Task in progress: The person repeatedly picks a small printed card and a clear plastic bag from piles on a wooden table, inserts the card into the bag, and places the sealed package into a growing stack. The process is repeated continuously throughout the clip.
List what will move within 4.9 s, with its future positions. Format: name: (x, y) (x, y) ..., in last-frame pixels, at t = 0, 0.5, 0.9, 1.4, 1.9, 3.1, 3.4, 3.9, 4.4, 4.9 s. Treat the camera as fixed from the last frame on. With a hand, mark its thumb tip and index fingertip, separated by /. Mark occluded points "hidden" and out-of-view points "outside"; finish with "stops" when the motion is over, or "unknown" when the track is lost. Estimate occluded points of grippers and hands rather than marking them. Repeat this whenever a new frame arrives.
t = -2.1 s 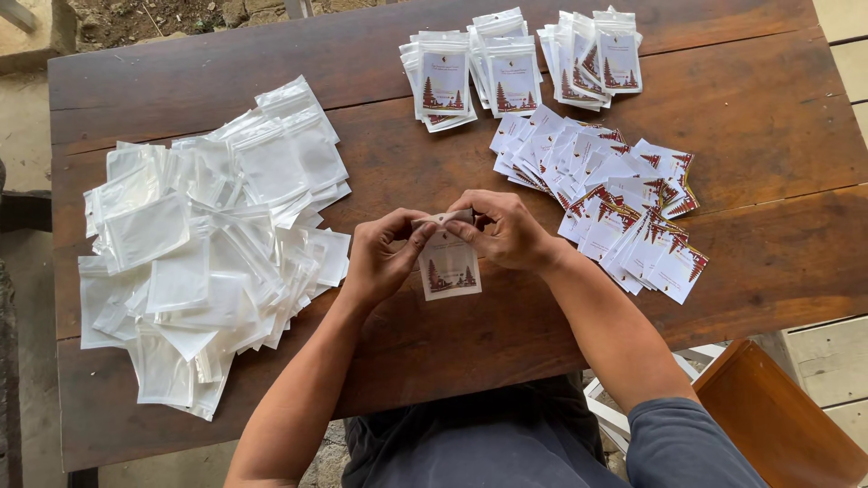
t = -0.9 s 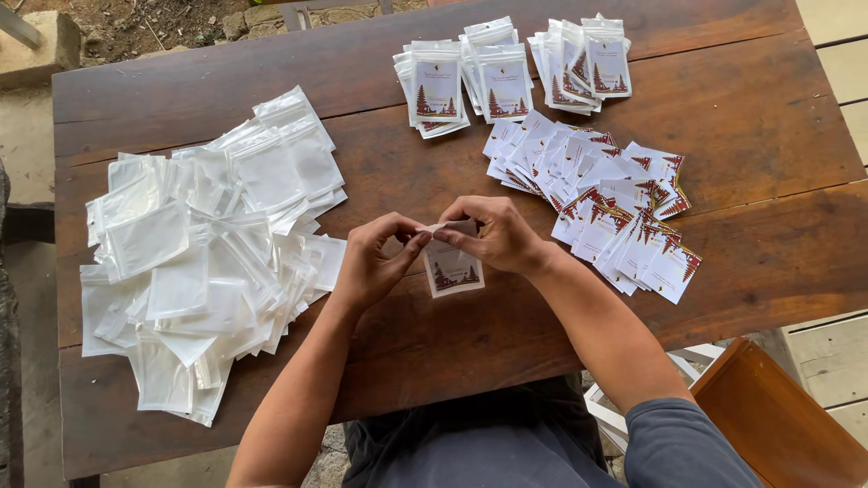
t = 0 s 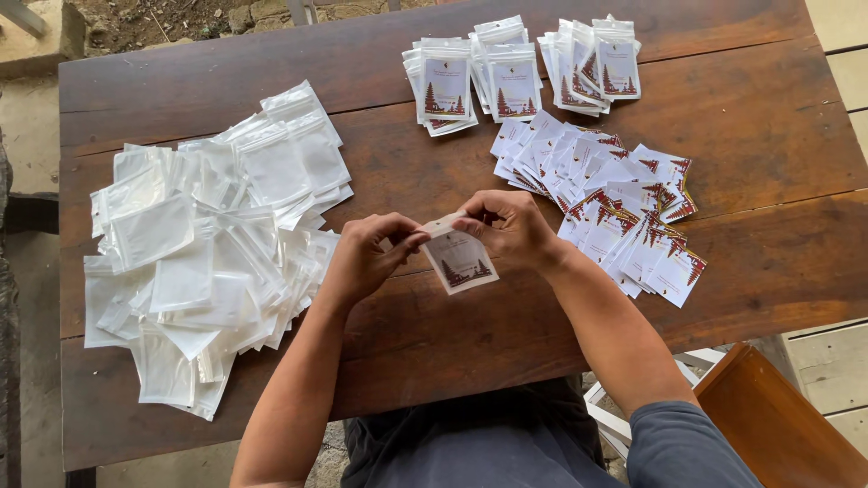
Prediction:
clear zip bag with printed card inside: (458, 255) (533, 126) (522, 69) stops
clear plastic zip bag: hidden hidden hidden hidden hidden (270, 169) (294, 157) (445, 186) (414, 206) (409, 214)
left hand: (422, 237)/(422, 237) (398, 214)/(395, 207) (417, 226)/(418, 224) (422, 233)/(426, 224) (423, 232)/(426, 224) (338, 199)/(316, 184) (329, 188)/(318, 171) (442, 244)/(444, 231) (445, 225)/(401, 172) (433, 228)/(408, 181)
right hand: (454, 221)/(458, 223) (552, 135)/(549, 133) (570, 73)/(578, 62) (553, 151)/(557, 135) (567, 127)/(566, 115) (458, 207)/(446, 179) (439, 207)/(428, 185) (462, 173)/(463, 153) (435, 211)/(424, 172) (436, 215)/(423, 176)

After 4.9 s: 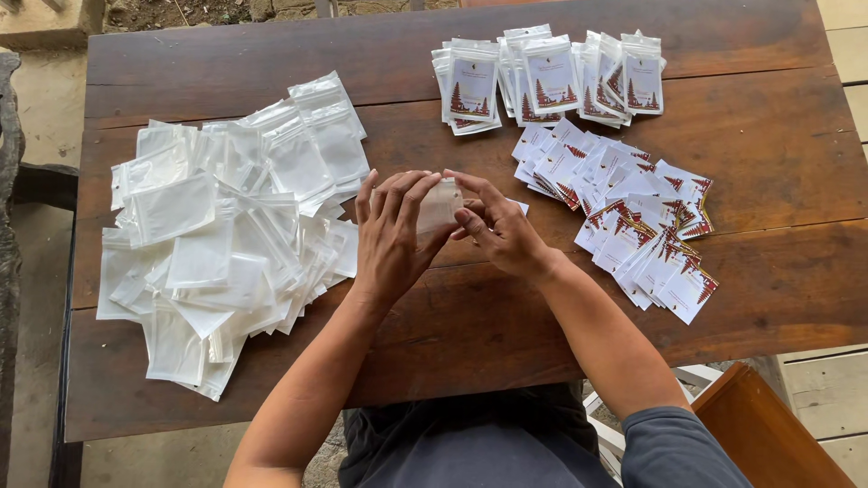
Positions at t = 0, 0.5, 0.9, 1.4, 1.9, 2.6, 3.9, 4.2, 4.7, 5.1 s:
small white card with red print: (510, 214) (501, 224) (501, 230) (503, 228) (495, 199) (491, 221) (476, 220) (463, 205) (436, 215) (434, 218)
left hand: (455, 224)/(436, 174) (448, 214)/(423, 172) (444, 212)/(419, 169) (454, 226)/(435, 179) (458, 238)/(439, 182) (453, 248)/(445, 185) (452, 252)/(447, 193) (455, 243)/(439, 182) (460, 232)/(434, 178) (463, 234)/(438, 179)
right hand: (460, 211)/(449, 172) (488, 222)/(488, 187) (489, 251)/(489, 192) (499, 257)/(506, 208) (488, 224)/(495, 174) (486, 223)/(487, 197) (469, 245)/(461, 191) (484, 204)/(492, 159) (461, 213)/(451, 197) (458, 219)/(442, 208)

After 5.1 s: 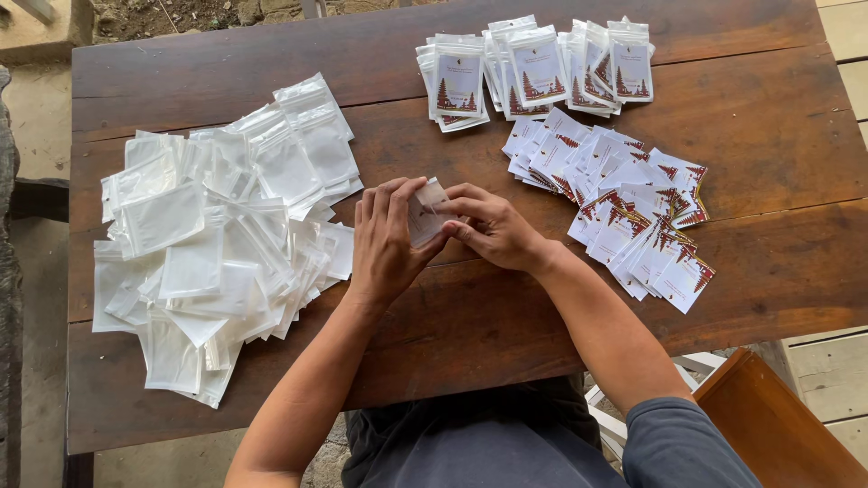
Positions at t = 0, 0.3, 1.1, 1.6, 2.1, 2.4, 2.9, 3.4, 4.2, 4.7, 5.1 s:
small white card with red print: (422, 217) (444, 246) (449, 253) (449, 244) (450, 258) (445, 259) (444, 218) (541, 121) (526, 78) stops
clear plastic zip bag: (422, 214) (444, 236) (446, 244) (447, 236) (450, 251) (444, 252) (441, 211) (539, 113) (522, 73) stops
clear plastic zip bag: hidden hidden hidden hidden hidden hidden hidden hidden (320, 150) (308, 152) (296, 143)
left hand: (453, 232)/(424, 178) (443, 219)/(435, 191) (441, 217)/(436, 208) (428, 210)/(426, 209) (444, 221)/(443, 215) (432, 221)/(434, 217) (399, 205)/(411, 188) (388, 191)/(379, 193) (424, 225)/(432, 203) (394, 230)/(404, 210) (356, 213)/(353, 194)
right hand: (446, 217)/(430, 207) (461, 210)/(461, 178) (454, 211)/(458, 214) (460, 207)/(465, 208) (446, 221)/(446, 215) (452, 215)/(450, 217) (480, 193)/(486, 193) (549, 129)/(547, 129) (380, 152)/(381, 154) (270, 187)/(315, 188) (340, 173)/(354, 175)

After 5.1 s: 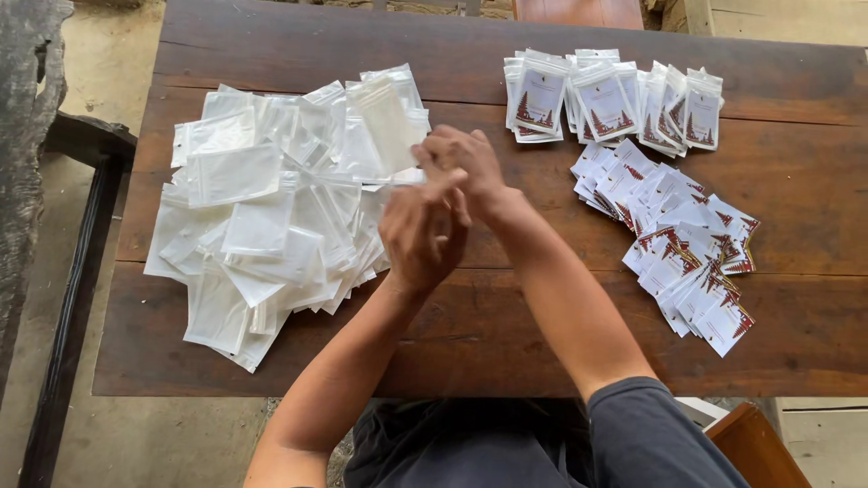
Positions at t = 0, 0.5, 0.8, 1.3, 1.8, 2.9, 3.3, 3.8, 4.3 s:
clear plastic zip bag: (385, 125) (448, 175) (484, 194) (506, 215) (517, 226) (512, 219) (504, 208) (502, 209) (503, 220)
small white card with red print: hidden hidden hidden hidden hidden (643, 185) (654, 157) (551, 211) (555, 224)
left hand: (464, 200)/(466, 181) (486, 184)/(424, 139) (517, 213)/(474, 148) (517, 227)/(523, 175) (527, 248)/(535, 186) (526, 248)/(524, 180) (523, 229)/(509, 169) (520, 233)/(513, 168) (515, 249)/(521, 182)
right hand: (418, 162)/(428, 167) (469, 226)/(477, 224) (515, 219)/(513, 193) (510, 233)/(511, 215) (527, 236)/(511, 205) (651, 177)/(658, 169) (673, 158)/(675, 159) (568, 221)/(568, 189) (574, 232)/(567, 203)

